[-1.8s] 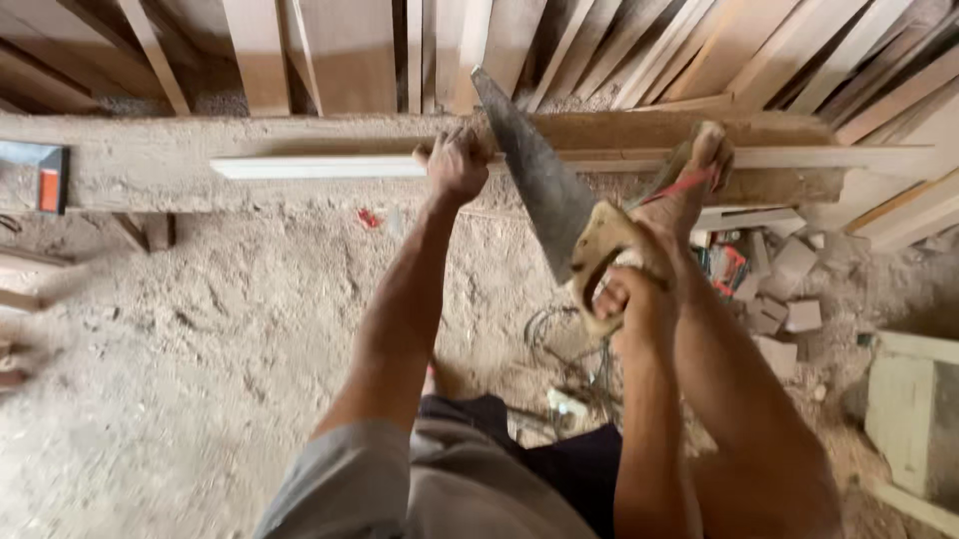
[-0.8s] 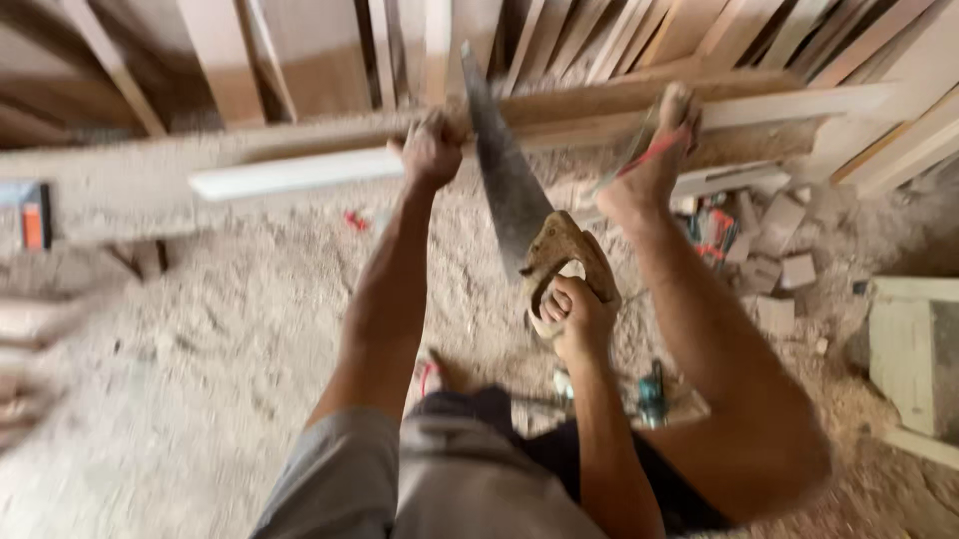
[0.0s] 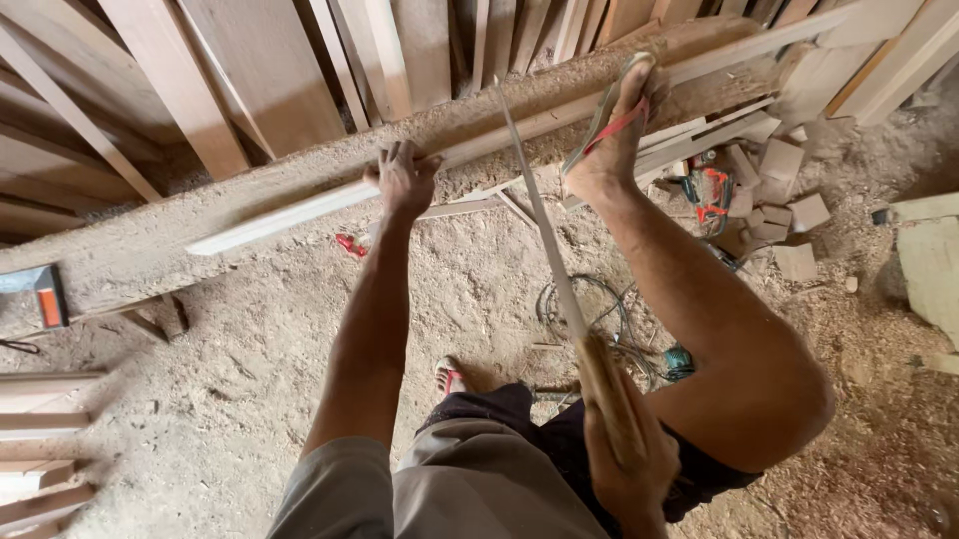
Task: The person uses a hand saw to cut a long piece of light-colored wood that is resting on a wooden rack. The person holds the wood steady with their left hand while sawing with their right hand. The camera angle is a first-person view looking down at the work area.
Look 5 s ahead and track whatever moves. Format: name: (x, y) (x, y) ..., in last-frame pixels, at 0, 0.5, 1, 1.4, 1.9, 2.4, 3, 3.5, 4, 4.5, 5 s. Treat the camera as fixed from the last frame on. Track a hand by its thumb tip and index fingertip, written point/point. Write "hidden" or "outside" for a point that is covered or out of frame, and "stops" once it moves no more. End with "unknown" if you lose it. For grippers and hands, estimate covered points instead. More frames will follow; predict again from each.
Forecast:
hand saw with wooden handle: (571, 307) (526, 295) (529, 294) (526, 279) (526, 292) (526, 281) (510, 260) (515, 268) (521, 265) (554, 298) (540, 279)
long light-colored wood strip: (517, 132) (511, 139) (501, 144) (491, 147) (491, 149) (488, 149) (485, 150) (487, 149) (484, 143) (486, 143) (480, 150)
left hand: (440, 156)/(427, 161) (465, 151)/(445, 163) (463, 150)/(445, 162) (454, 155)/(444, 162) (456, 151)/(449, 158) (454, 153)/(448, 161) (459, 150)/(448, 158) (450, 153)/(451, 155) (451, 143)/(447, 147) (456, 141)/(449, 145) (450, 158)/(442, 155)
right hand: (595, 268)/(600, 232) (544, 392)/(566, 348) (549, 401)/(566, 350) (544, 392)/(559, 341) (538, 399)/(548, 345) (521, 379)/(532, 332) (485, 375)/(512, 310) (493, 360)/(513, 294) (483, 384)/(512, 315) (534, 373)/(546, 327) (528, 366)/(540, 317)

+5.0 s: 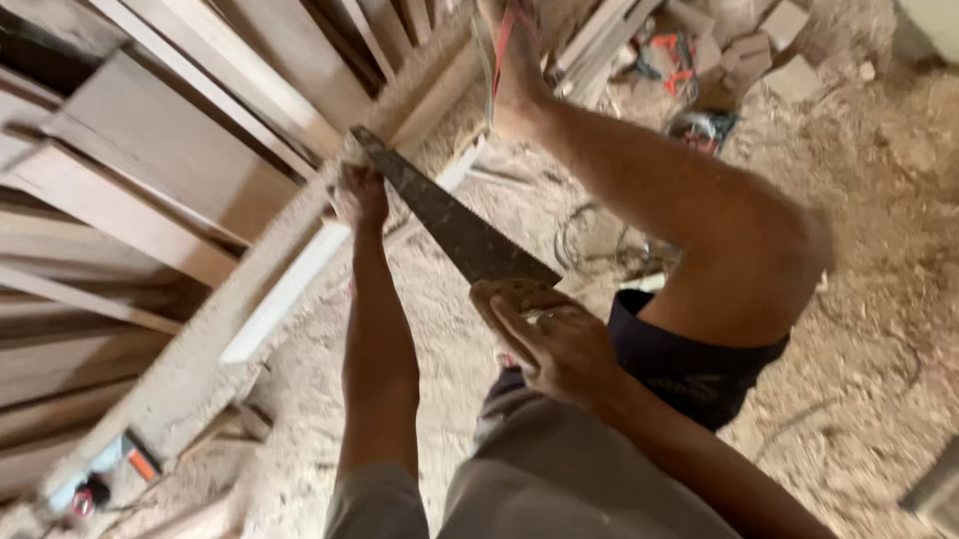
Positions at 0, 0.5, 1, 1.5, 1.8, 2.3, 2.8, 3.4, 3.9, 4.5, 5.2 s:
hand saw with wooden handle: (477, 252) (526, 305) (557, 266) (466, 278) (454, 275) (455, 274) (451, 264) (464, 238) (444, 210) (467, 214) (408, 187)
long light-colored wood strip: (397, 150) (398, 148) (406, 142) (447, 80) (448, 78) (446, 79) (445, 81) (441, 72) (429, 68) (444, 76) (447, 77)
left hand: (373, 172)/(366, 172) (374, 170)/(366, 174) (301, 272)/(282, 265) (342, 202)/(331, 200) (351, 176)/(345, 194) (358, 171)/(350, 193) (358, 172)/(349, 194) (358, 174)/(346, 194) (354, 174)/(335, 191) (337, 185)/(336, 194) (332, 187)/(329, 190)
right hand: (509, 335)/(485, 289) (571, 367)/(558, 320) (636, 374)/(654, 334) (531, 348)/(542, 301) (515, 342)/(522, 298) (517, 342)/(525, 298) (522, 322)/(524, 280) (556, 279)/(550, 225) (537, 251)/(527, 206) (557, 235)/(556, 232) (472, 206)/(483, 199)

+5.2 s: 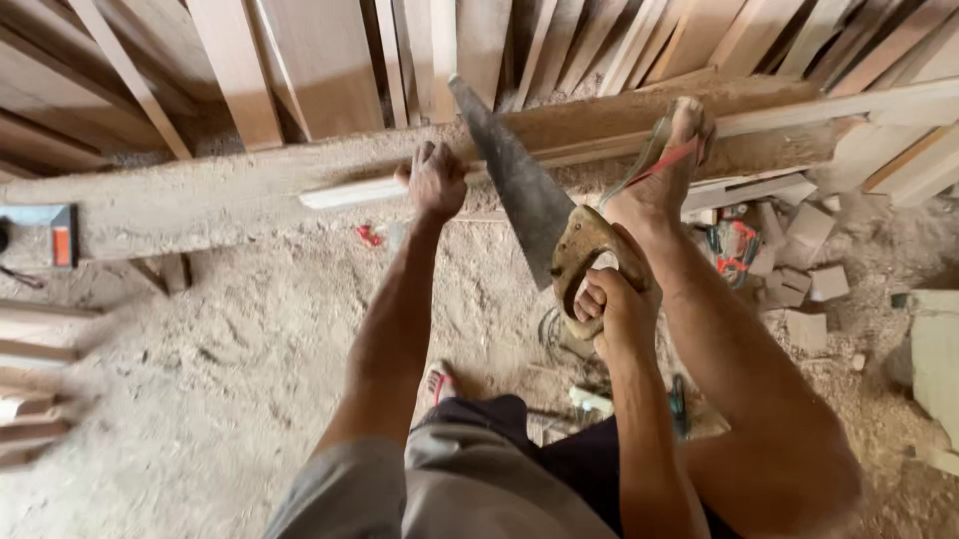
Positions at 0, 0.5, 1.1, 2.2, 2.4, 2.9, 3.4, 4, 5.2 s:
hand saw with wooden handle: (541, 216) (555, 198) (547, 286) (603, 344) (576, 325) (549, 330) (558, 330) (561, 339) (528, 310)
long light-colored wood strip: (620, 145) (626, 132) (612, 137) (615, 145) (609, 146) (611, 151) (609, 146) (610, 149) (599, 153)
left hand: (456, 155)/(452, 156) (460, 160)/(460, 158) (453, 156)/(449, 160) (474, 148)/(469, 152) (484, 153)/(477, 162) (500, 160)/(480, 165) (498, 158)/(482, 163) (497, 154)/(481, 160) (493, 167)/(484, 163)
right hand: (584, 271)/(596, 271) (587, 265)/(595, 267) (597, 376)/(607, 327) (604, 465)/(643, 443) (581, 427)/(616, 391) (552, 430)/(583, 392) (560, 446)/(591, 400) (562, 446)/(590, 396) (480, 409)/(516, 356)

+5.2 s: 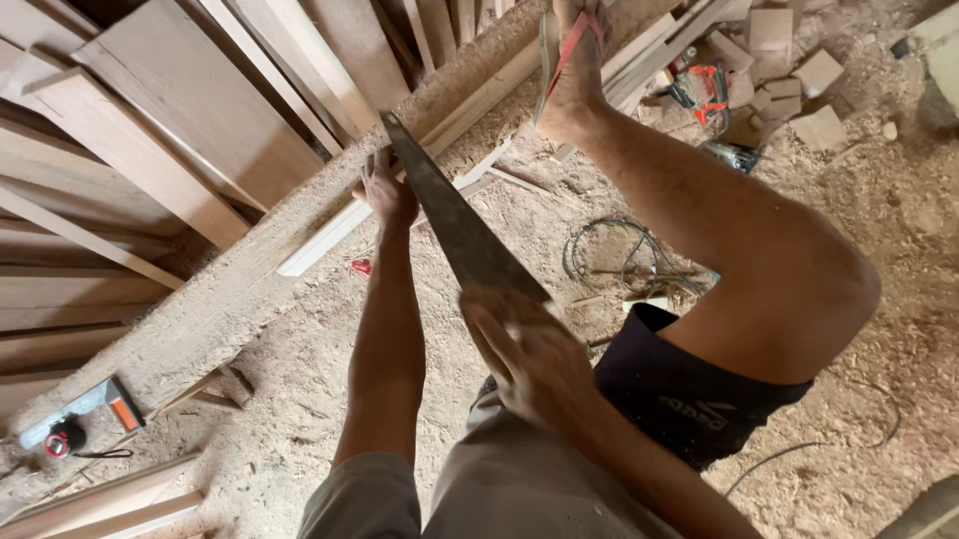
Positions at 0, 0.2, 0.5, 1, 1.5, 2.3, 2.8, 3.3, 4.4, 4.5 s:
hand saw with wooden handle: (481, 264) (488, 263) (488, 262) (473, 261) (444, 196) (469, 254) (455, 211) (505, 247) (617, 331) (610, 296)
long light-colored wood strip: (498, 87) (501, 71) (500, 69) (503, 75) (492, 59) (493, 77) (492, 60) (510, 67) (505, 70) (500, 70)
left hand: (413, 154)/(403, 156) (410, 152)/(404, 157) (410, 151)/(410, 161) (402, 152)/(408, 155) (399, 147)/(395, 151) (402, 148)/(401, 148) (398, 154)/(393, 159) (404, 161)/(407, 152) (420, 150)/(407, 150) (421, 157)/(412, 174)
right hand: (493, 371)/(483, 309) (494, 364)/(486, 308) (490, 350)/(487, 300) (498, 374)/(483, 316) (464, 302)/(447, 244) (479, 381)/(458, 305) (473, 310)/(450, 255) (513, 338)/(499, 293) (692, 436)/(733, 399) (690, 424)/(726, 383)

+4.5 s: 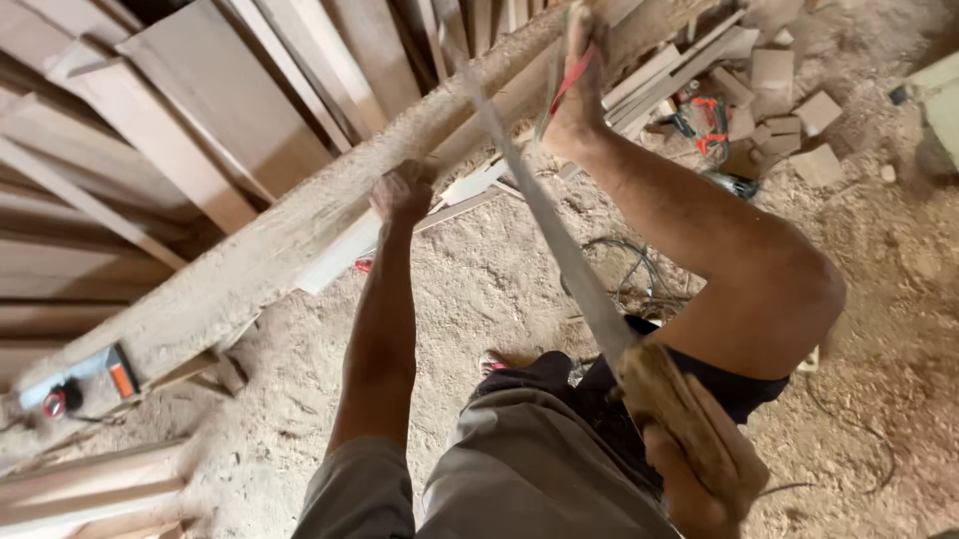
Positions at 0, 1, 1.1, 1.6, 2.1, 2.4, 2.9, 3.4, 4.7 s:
hand saw with wooden handle: (596, 307) (615, 203) (603, 200) (532, 254) (515, 259) (509, 241) (513, 206) (507, 227) (496, 233)
long light-colored wood strip: (509, 97) (134, 251) (116, 248) (184, 247) (223, 268) (240, 268) (261, 253) (266, 252) (272, 243)
left hand: (430, 174)/(420, 189) (97, 256)/(117, 248) (63, 243)/(57, 243) (213, 230)/(198, 246) (232, 259)/(226, 269) (248, 244)/(237, 273) (363, 175)/(355, 178) (431, 146)/(425, 158) (443, 140)/(428, 155)
right hand: (667, 433)/(701, 393) (674, 348)/(705, 284) (665, 343)/(698, 277) (593, 348)/(588, 340) (553, 337)/(570, 297) (548, 323)/(566, 284) (546, 281)/(559, 244) (547, 299)/(565, 262) (539, 306)/(555, 269)

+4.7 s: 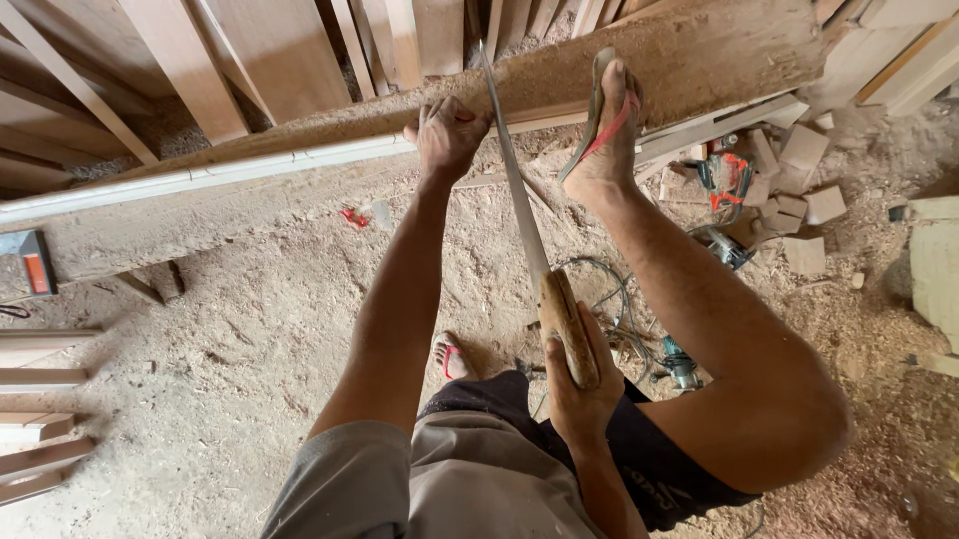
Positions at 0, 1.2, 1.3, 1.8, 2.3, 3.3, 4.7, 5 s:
hand saw with wooden handle: (535, 252) (569, 243) (575, 263) (557, 188) (603, 243) (581, 282) (562, 297) (552, 296)
long light-colored wood strip: (270, 166) (257, 169) (261, 167) (265, 166) (262, 158) (256, 169) (277, 177) (288, 175)
left hand: (495, 117)/(473, 127) (490, 118)/(468, 129) (491, 119)/(468, 129) (475, 119)/(469, 127) (460, 121)/(465, 117) (462, 141)/(464, 141) (490, 122)/(472, 131) (501, 128)/(478, 130)
right hand: (556, 344)/(584, 311) (615, 321)/(634, 277) (621, 334)/(644, 290) (614, 276)/(622, 279) (687, 316)/(696, 317) (635, 360)/(633, 354) (569, 387)/(598, 352) (554, 398)/(586, 361)

